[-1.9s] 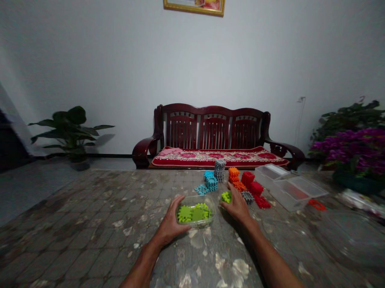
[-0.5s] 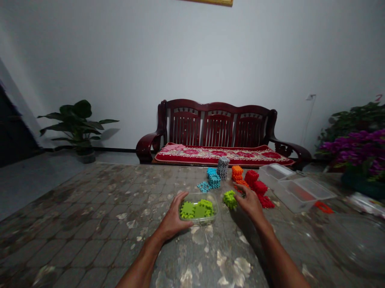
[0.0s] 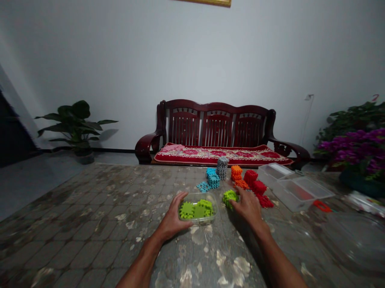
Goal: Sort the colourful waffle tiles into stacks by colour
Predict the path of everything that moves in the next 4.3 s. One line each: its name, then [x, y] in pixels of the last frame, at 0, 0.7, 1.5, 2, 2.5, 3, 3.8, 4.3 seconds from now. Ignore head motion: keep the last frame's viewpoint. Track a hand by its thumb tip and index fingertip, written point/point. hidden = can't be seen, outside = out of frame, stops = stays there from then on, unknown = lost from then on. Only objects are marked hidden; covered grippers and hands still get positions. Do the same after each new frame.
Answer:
green waffle tile: [230, 195] [201, 207] hidden hidden hidden hidden hidden hidden
green ring-shaped waffle tile: hidden [230, 196] [230, 195] [216, 195] [195, 202] stops
right hand: [233, 200]/[235, 188] [205, 203]/[201, 188] [231, 200]/[235, 187] [219, 201]/[220, 183] [210, 202]/[206, 190] [232, 199]/[236, 189] [231, 199]/[233, 186] [220, 210]/[210, 197]

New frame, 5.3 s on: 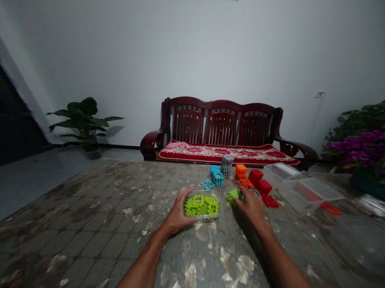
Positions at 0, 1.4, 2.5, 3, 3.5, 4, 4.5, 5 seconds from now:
green waffle tile: hidden [234, 196] [205, 206] hidden hidden hidden hidden hidden
green waffle tile: hidden hidden [234, 198] [234, 197] [227, 193] [205, 200] stops
right hand: [236, 198]/[239, 188] [235, 202]/[238, 189] [211, 209]/[204, 202] [234, 203]/[236, 191] [228, 199]/[227, 185] [209, 204]/[202, 195] [236, 204]/[236, 190] [237, 203]/[236, 189]

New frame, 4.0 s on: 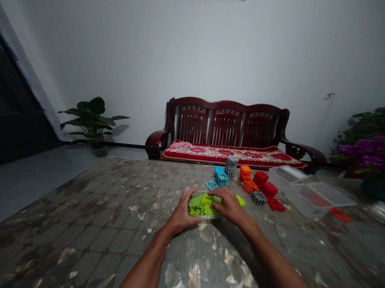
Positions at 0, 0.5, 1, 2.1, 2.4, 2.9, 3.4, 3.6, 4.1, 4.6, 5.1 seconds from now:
green waffle tile: [240, 200] [240, 200] [237, 198] [209, 200] [203, 206] [197, 209] [197, 209] [197, 209] [197, 209] hidden hidden
green waffle tile: hidden hidden hidden hidden [238, 202] [238, 202] [238, 200] [237, 200] [207, 196] [206, 199] [206, 199]
left hand: [199, 221]/[197, 190] [198, 221]/[196, 190] [198, 220]/[196, 190] [200, 220]/[196, 190] [201, 220]/[197, 190] [200, 220]/[196, 190] [199, 220]/[196, 190] [199, 220]/[196, 190] [201, 220]/[194, 187] [199, 220]/[193, 187] [199, 217]/[189, 187]
right hand: [213, 205]/[207, 195] [240, 206]/[240, 192] [241, 205]/[241, 191] [221, 201]/[214, 194] [213, 208]/[204, 201] [213, 206]/[203, 198] [238, 206]/[240, 193] [238, 205]/[239, 193] [210, 203]/[208, 183] [228, 198]/[225, 191] [228, 209]/[223, 202]

